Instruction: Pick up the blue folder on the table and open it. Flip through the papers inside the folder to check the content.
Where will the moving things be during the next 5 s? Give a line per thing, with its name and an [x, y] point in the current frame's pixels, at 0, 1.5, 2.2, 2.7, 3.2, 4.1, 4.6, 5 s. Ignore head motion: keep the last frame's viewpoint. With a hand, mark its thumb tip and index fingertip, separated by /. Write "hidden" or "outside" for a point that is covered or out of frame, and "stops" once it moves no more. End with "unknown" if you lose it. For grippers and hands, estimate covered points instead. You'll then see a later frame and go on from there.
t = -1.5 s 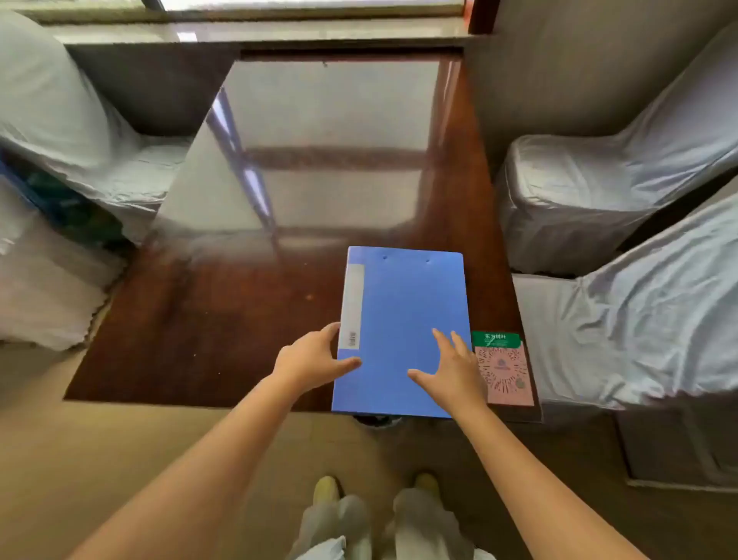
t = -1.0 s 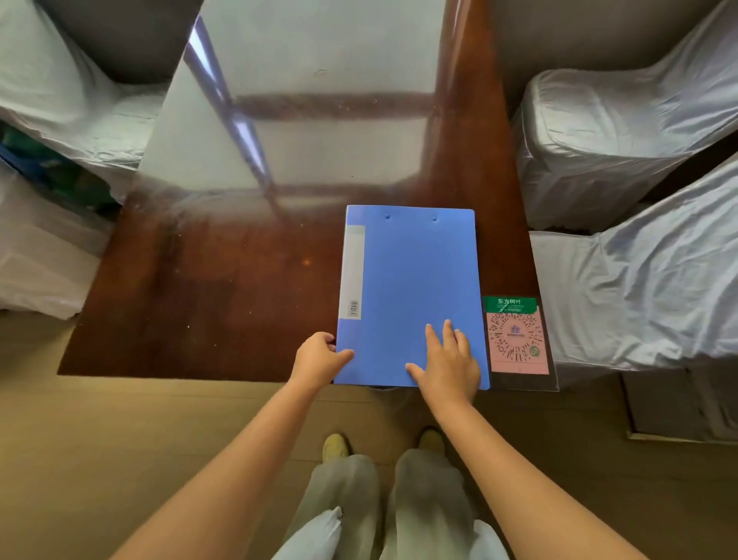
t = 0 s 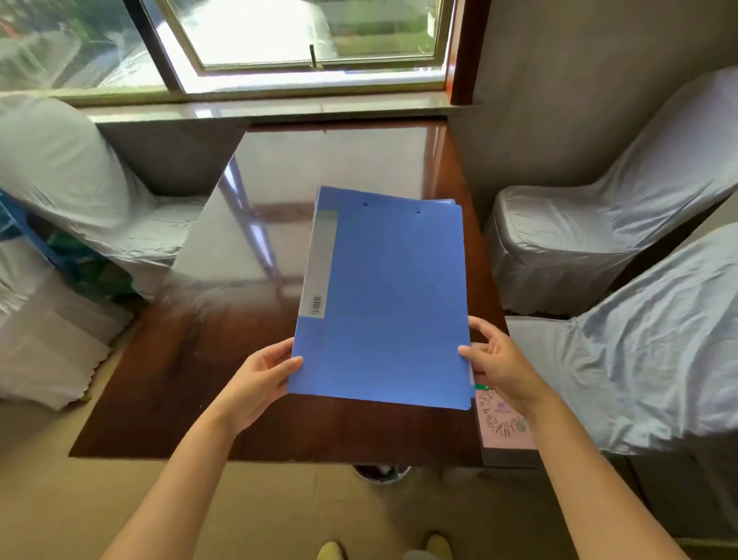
blue folder: [385, 298] [312, 225] [306, 226] [312, 227] [306, 223] [308, 227] [300, 229] [303, 233]
orange-bordered menu sheet: hidden [427, 233] [412, 206] [310, 207] [261, 216] [248, 222] [245, 224] [242, 229]
orange-bordered menu sheet: hidden hidden [492, 215] [462, 224] [433, 216] [417, 212] [421, 207] [334, 171]
left hand: [305, 358]/[316, 335] [300, 327]/[296, 314] [318, 348]/[319, 321] [333, 344]/[338, 317] [311, 347]/[308, 312] [298, 346]/[294, 309] [299, 348]/[297, 314] [305, 351]/[307, 317]
right hand: [453, 345]/[450, 318] [494, 309]/[503, 248] [467, 291]/[521, 233] [294, 309]/[299, 237] [494, 283]/[536, 210] [504, 278]/[502, 273] [497, 262]/[486, 224] [333, 278]/[328, 207]

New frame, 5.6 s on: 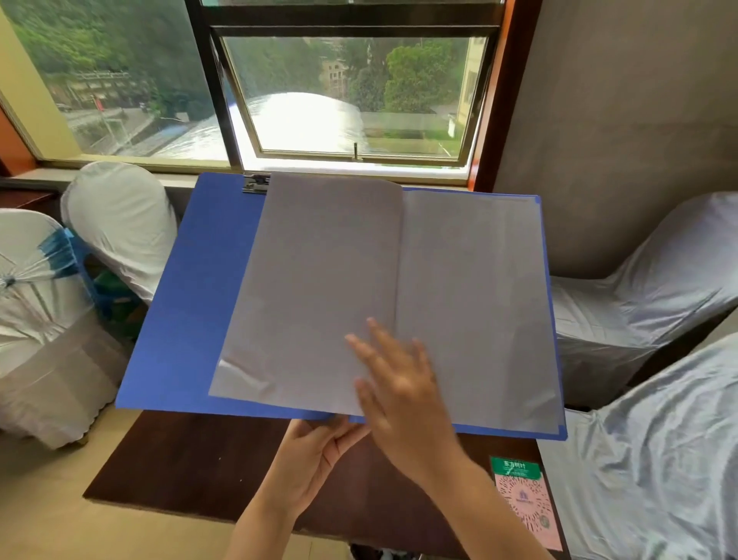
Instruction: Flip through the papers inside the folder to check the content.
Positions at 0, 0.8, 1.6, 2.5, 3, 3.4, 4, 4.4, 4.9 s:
blue folder: [352, 303] [356, 299] [354, 300] [360, 305] [345, 302] [346, 300] [334, 296] [396, 313] [413, 325]
menu sheet with drink photos: [475, 309] [462, 298] [443, 289] [320, 288] [306, 292] [301, 290] [294, 285] [370, 212] hidden
left hand: [344, 419]/[348, 384] [332, 409]/[337, 382] [336, 408]/[336, 377] [345, 412]/[350, 373] [330, 409]/[324, 367] [328, 407]/[321, 362] [323, 401]/[322, 369] [314, 355]/[337, 352] [323, 368]/[339, 360]
right hand: [355, 373]/[349, 329] [535, 373]/[537, 373] [447, 346]/[431, 330] [332, 377]/[321, 336] [517, 352]/[529, 313] [516, 352]/[529, 313] [506, 359]/[520, 322] [493, 368]/[502, 328] [502, 371]/[496, 337]

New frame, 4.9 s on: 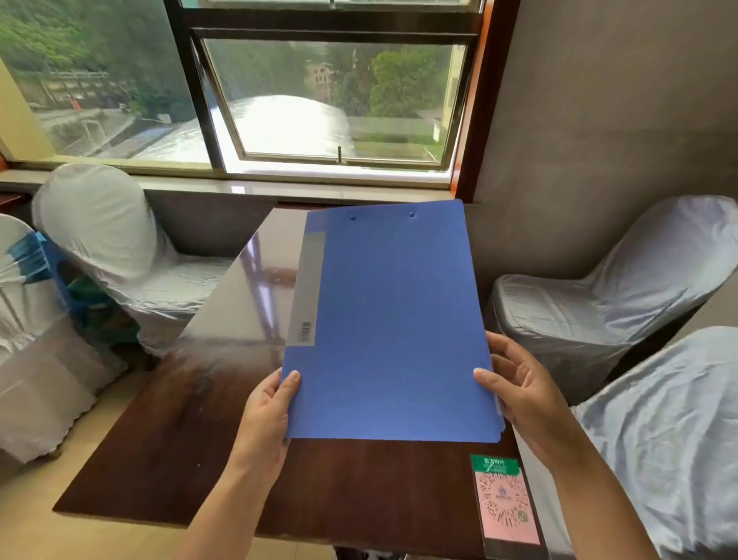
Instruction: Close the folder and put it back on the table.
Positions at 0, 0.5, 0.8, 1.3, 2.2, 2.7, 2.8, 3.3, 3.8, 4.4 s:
blue folder: [390, 326] [400, 376] [393, 419] [394, 425] [402, 439] [404, 445] stops
left hand: [301, 370]/[317, 362] [323, 423]/[330, 408] [328, 461]/[333, 448] [340, 470]/[323, 427] [360, 553]/[367, 508] [358, 557]/[368, 515] stops
right hand: [474, 370]/[470, 336] [469, 418]/[468, 400] [452, 458]/[454, 446] [446, 469]/[457, 442] outside/[452, 520] outside/[456, 527] outside/[457, 527] outside/[461, 527] stops

